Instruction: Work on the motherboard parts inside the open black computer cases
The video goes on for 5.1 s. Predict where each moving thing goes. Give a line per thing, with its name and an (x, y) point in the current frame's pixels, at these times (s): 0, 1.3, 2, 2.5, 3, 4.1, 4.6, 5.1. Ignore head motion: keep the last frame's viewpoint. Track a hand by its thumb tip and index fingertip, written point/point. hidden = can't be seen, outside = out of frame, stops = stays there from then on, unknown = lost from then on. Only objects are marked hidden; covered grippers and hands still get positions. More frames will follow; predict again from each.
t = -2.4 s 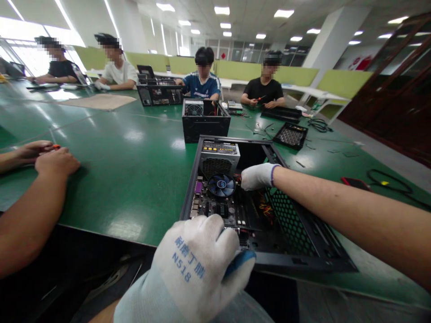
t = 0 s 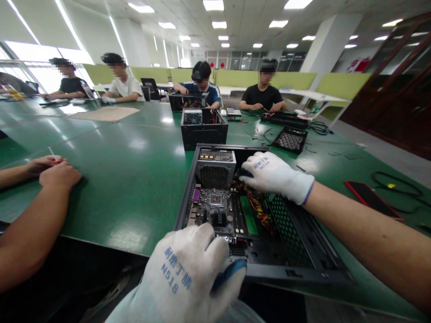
dark blue CPU cooler fan: (246, 172) (257, 178) stops
left hand: (232, 260)/(221, 264) (218, 201)/(219, 191) (214, 199)/(216, 194) (213, 201)/(215, 195) (216, 201)/(216, 195) (216, 199)/(216, 192) (217, 205)/(218, 198) unknown
right hand: (241, 178)/(248, 173) (252, 180)/(252, 175) stops

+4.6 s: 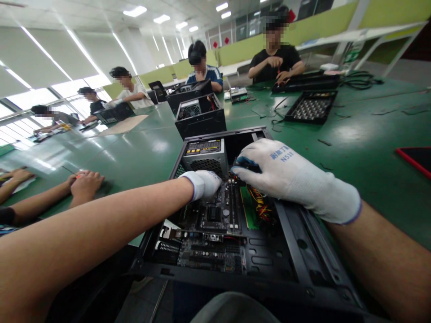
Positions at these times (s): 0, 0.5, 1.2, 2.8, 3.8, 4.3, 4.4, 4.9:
black computer case with green motherboard: (200, 117) (200, 117) (200, 117) (200, 117) (195, 124) (191, 150) (193, 158) (206, 200)
right hand: (235, 171)/(240, 165) (235, 170)/(239, 165) (251, 169)/(251, 161) unknown

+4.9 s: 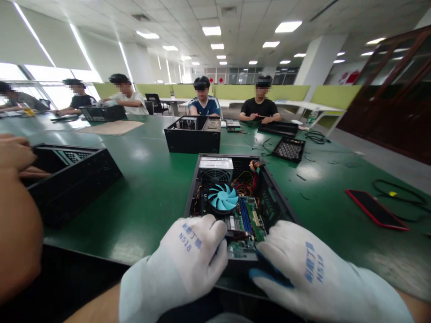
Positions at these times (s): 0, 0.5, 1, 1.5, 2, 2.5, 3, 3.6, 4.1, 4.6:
black computer case with green motherboard: (239, 213) (249, 222) (248, 223) (248, 222) (249, 221) (250, 221) (253, 222) (243, 233) stops
turquoise CPU cooler fan: (223, 198) (224, 206) (227, 202) (246, 196) (242, 192) (242, 189) (247, 192) (249, 189) (247, 191) (247, 192)
left hand: (222, 241)/(222, 245) (227, 265)/(225, 272) (227, 265)/(224, 271) (227, 264)/(225, 271) (226, 264)/(225, 266) (226, 265)/(225, 267) (228, 263)/(232, 248) (229, 216)/(226, 206) (224, 215)/(223, 208) (224, 215)/(225, 208)
right hand: (257, 271)/(253, 254) (237, 232)/(240, 219) (239, 219)/(238, 218) (250, 205)/(254, 206) (240, 200)/(246, 194) (242, 196)/(245, 193) (244, 201)/(250, 194) (244, 199)/(247, 191) (244, 202)/(249, 195) (244, 202)/(248, 196)

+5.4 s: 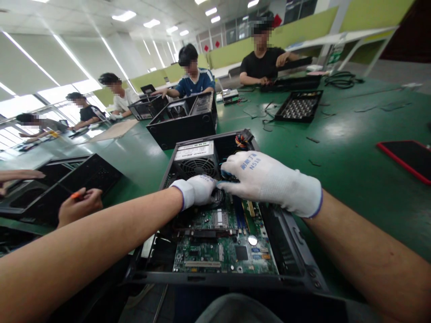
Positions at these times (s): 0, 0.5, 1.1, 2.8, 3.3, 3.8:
turquoise CPU cooler fan: (228, 171) (228, 171) (220, 171) (32, 195) stops
left hand: (216, 199)/(217, 192) (216, 201)/(218, 193) (217, 206)/(220, 190) (199, 198)/(203, 195) (201, 196)/(203, 194) (198, 193)/(200, 190)

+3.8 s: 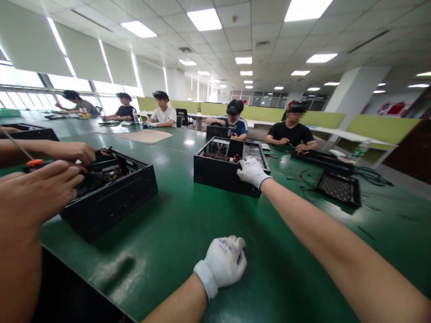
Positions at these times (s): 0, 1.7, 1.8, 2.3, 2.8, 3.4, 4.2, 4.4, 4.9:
large black computer case with blue motherboard: (230, 166) outside outside outside outside stops
small black CPU cooler fan: hidden (297, 289) (297, 289) (279, 266) (301, 248) (303, 250) (307, 251) (307, 250) (310, 252)
right hand: (237, 170)/(240, 164) outside outside/(338, 309) (281, 286)/(273, 252) (303, 262)/(295, 233) (301, 260)/(291, 234) (302, 263)/(291, 239) (301, 262)/(291, 239) (304, 265)/(294, 242)

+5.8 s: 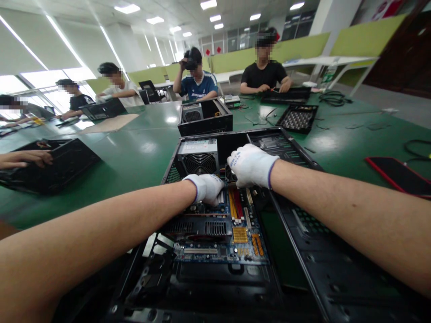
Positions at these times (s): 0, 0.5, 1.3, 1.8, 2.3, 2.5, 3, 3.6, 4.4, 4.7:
large black computer case with blue motherboard: (246, 229) (246, 229) (243, 223) (210, 217) (100, 203) (83, 189) (62, 175) stops
small black CPU cooler fan: (230, 172) (224, 176) (206, 196) (206, 196) (206, 196) hidden hidden hidden hidden hidden
compact black computer case: (205, 118) (205, 118) (205, 118) (205, 118) (205, 118) (205, 118) (205, 118) (201, 122) (206, 137) (211, 153)
left hand: (217, 205)/(220, 193) (216, 189)/(213, 184) (195, 292)/(192, 286) (139, 279)/(137, 284) (76, 256)/(75, 232) (108, 244)/(102, 219) (167, 225)/(168, 212) (220, 191)/(218, 188) (215, 186)/(213, 181) (204, 186)/(205, 176)
right hand: (237, 184)/(234, 171) (226, 187)/(230, 168) (311, 189)/(307, 156) (284, 184)/(278, 167) (143, 172)/(149, 169) (119, 180)/(129, 170) (196, 165)/(202, 153) (209, 140)/(213, 124) (204, 141)/(214, 136) (210, 165)/(224, 162)

